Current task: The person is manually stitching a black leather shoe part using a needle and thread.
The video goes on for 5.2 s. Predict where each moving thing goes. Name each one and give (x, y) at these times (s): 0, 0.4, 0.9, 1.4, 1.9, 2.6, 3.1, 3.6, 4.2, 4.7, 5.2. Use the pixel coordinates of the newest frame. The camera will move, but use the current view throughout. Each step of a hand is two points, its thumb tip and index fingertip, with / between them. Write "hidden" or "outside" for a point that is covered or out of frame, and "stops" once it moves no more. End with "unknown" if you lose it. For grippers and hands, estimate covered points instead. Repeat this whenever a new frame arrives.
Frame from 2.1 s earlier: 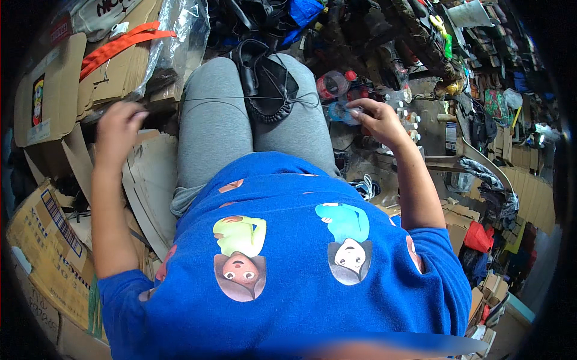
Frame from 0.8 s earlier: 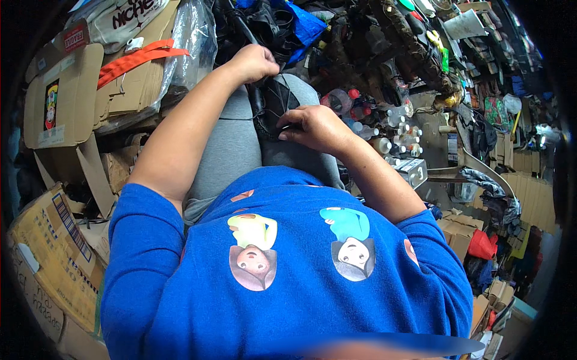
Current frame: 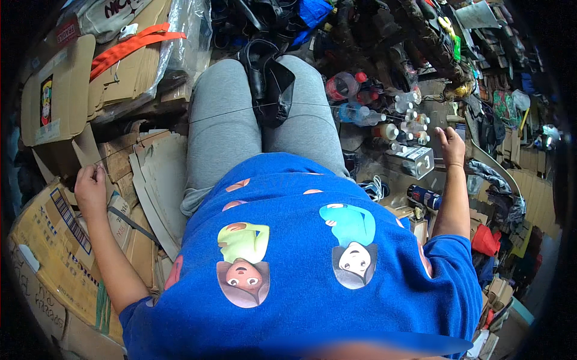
black leather shoe: (268, 85) (268, 85) (278, 95) (277, 94) (277, 97) (276, 99) (273, 87) (273, 87) (273, 87) (275, 80) (282, 83)
black thread: (252, 107) (309, 106) (315, 112) (308, 117) (301, 113) (311, 117) (287, 102) (291, 97) (298, 104) (222, 95) (311, 105)
metal sewing needle: hidden (334, 91) (296, 101) (294, 105) hidden hidden hidden hidden hidden hidden hidden
left hand: (100, 167)/(96, 167) (246, 104)/(259, 84) (285, 101)/(286, 94) (281, 105)/(294, 100) (276, 106)/(297, 102) (278, 98)/(287, 89) (242, 129)/(243, 114) (224, 30)/(223, 53) (194, 32)/(202, 46) (293, 125)/(281, 107) (275, 106)/(279, 98)
right hand: (432, 127)/(438, 129) (347, 97)/(339, 88) (313, 99)/(306, 96) (309, 111)/(302, 105) (311, 113)/(299, 107) (306, 106)/(299, 105) (371, 92)/(356, 93) (358, 140)/(368, 145) (393, 137)/(379, 136) (296, 87)/(306, 77) (305, 82)/(309, 88)

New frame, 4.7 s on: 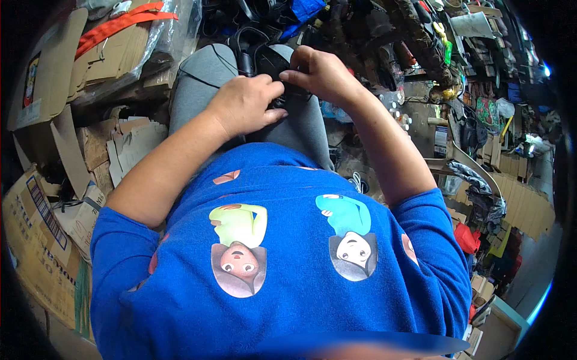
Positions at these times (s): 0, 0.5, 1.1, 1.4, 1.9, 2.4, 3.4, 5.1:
black leather shoe: (266, 67) (273, 71) (271, 84) (271, 83) (268, 83) (268, 83) (265, 82) (274, 67)
black thread: (209, 79) (299, 95) (300, 101) (304, 101) (300, 101) (299, 100) (294, 96) (268, 88)
metal sewing needle: hidden hidden (311, 104) (304, 86) (296, 90) (291, 89) (288, 87) (285, 93)
left hand: (280, 114)/(269, 95) (264, 93)/(268, 85) (290, 83)/(280, 74) (282, 82)/(286, 80) (276, 80)/(288, 80) (275, 79)/(287, 80) (278, 81)/(287, 80) (250, 97)/(256, 89)
right hand: (286, 76)/(296, 67) (296, 71)/(298, 78) (312, 111)/(324, 116) (321, 101)/(316, 93) (313, 98)/(304, 89) (308, 101)/(300, 91) (305, 95)/(296, 86) (304, 112)/(291, 97)

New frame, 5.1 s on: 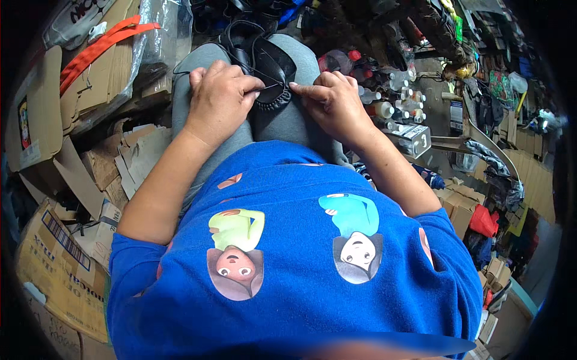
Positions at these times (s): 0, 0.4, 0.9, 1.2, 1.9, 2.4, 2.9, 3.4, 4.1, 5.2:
black thread: (269, 81) (268, 77) (301, 92) (303, 93) (303, 94) (302, 92) (298, 90) (292, 80) (290, 82) (247, 82)
metal sewing needle: (288, 85) (288, 80) (289, 81) (289, 81) (292, 81) (293, 80) (297, 79) (302, 76) hidden hidden
left hand: (250, 94)/(256, 85) (245, 91)/(251, 84) (254, 87)/(261, 80) (254, 83)/(262, 78) (259, 82)/(267, 79) (257, 88)/(263, 76) (270, 84)/(266, 76) (255, 81)/(256, 79) (264, 82)/(266, 77) (145, 118)/(143, 113)
right hand: (310, 102)/(294, 88) (316, 96)/(295, 83) (321, 92)/(297, 81) (311, 81)/(294, 77) (309, 83)/(293, 79) (301, 86)/(291, 75) (292, 82)/(288, 78) (307, 85)/(310, 80) (305, 81)/(307, 74) (356, 91)/(357, 86)

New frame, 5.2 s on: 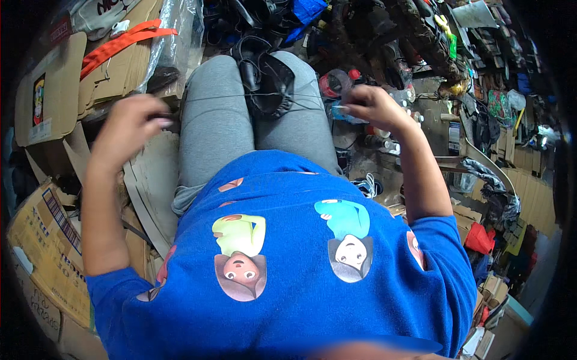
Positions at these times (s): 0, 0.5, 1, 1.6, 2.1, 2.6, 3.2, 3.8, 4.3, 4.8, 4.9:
black leather shoe: (268, 79) (268, 79) (271, 91) (271, 92) (265, 92) (262, 80) stops
black thread: (252, 94) (297, 96) (307, 106) (303, 109) (265, 100) (272, 94) (274, 92) (272, 94) (274, 100) (232, 85) (232, 85)
metal sewing needle: hidden (326, 92) (292, 94) (288, 97) hidden hidden hidden hidden hidden hidden hidden
left hand: (155, 118)/(154, 113) (235, 89)/(247, 70) (283, 91)/(286, 86) (273, 98)/(291, 94) (274, 92)/(284, 83) (220, 123)/(220, 110) (204, 25)/(197, 52) (197, 35)/(191, 63) (198, 38)/(188, 64) (174, 55)/(175, 58) (218, 45)/(205, 44)
right hand: (353, 110)/(355, 106) (339, 101)/(336, 92) (304, 98)/(299, 91) (310, 106)/(297, 102) (299, 100)/(293, 97) (393, 76)/(379, 70) (356, 132)/(368, 137) (379, 89)/(388, 104) (354, 136)/(364, 141) (362, 87)/(362, 70) (316, 84)/(313, 60)

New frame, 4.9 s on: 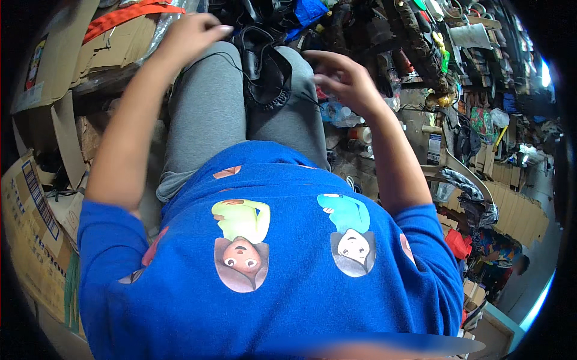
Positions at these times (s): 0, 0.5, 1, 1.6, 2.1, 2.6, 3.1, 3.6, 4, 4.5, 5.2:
black leather shoe: (265, 69) (250, 58) (249, 48) (272, 50) (260, 42) (269, 56) (263, 51) (262, 52) (265, 63) (261, 69) (263, 56)
black thread: (236, 65) (236, 65) (245, 82) (263, 66) (260, 14) (283, 52) (257, 72) (206, 33) (198, 40) (198, 41) (208, 53)
left hand: (225, 31)/(211, 29) (210, 31)/(197, 23) (211, 27)/(205, 19) (269, 52)/(255, 41) (248, 42)/(236, 35) (223, 43)/(240, 29) (209, 69)/(220, 63) (249, 83)/(251, 73) (274, 65)/(276, 58) (275, 71)/(274, 65) (268, 100)/(263, 90)
right hand: (315, 82)/(315, 59) (277, 93)/(283, 79) (283, 84)/(292, 89) (291, 76)/(298, 88) (272, 66)/(282, 74) (275, 78)/(282, 79) (277, 78)/(285, 83) (273, 73)/(286, 68) (278, 78)/(288, 83) (276, 81)/(282, 81) (289, 88)/(297, 92)

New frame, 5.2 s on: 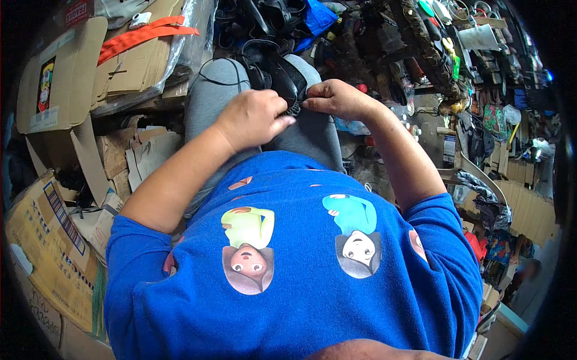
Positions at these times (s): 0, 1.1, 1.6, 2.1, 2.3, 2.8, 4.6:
black leather shoe: (278, 77) (274, 95) (274, 94) (274, 95) (274, 95) (271, 96) (274, 83)
black thread: (224, 79) (306, 105) (307, 105) (307, 107) (306, 108) (306, 109) (220, 94)
left hand: (286, 119)/(280, 109) (286, 89)/(293, 87) (285, 89)/(294, 86) (286, 89)/(295, 87) (286, 90)/(295, 88) (286, 90)/(295, 88) (97, 52)/(103, 41)
right hand: (305, 105)/(313, 108) (318, 103)/(310, 95) (315, 102)/(304, 94) (315, 97)/(303, 93) (314, 97)/(303, 93) (311, 100)/(302, 94) (317, 116)/(301, 104)

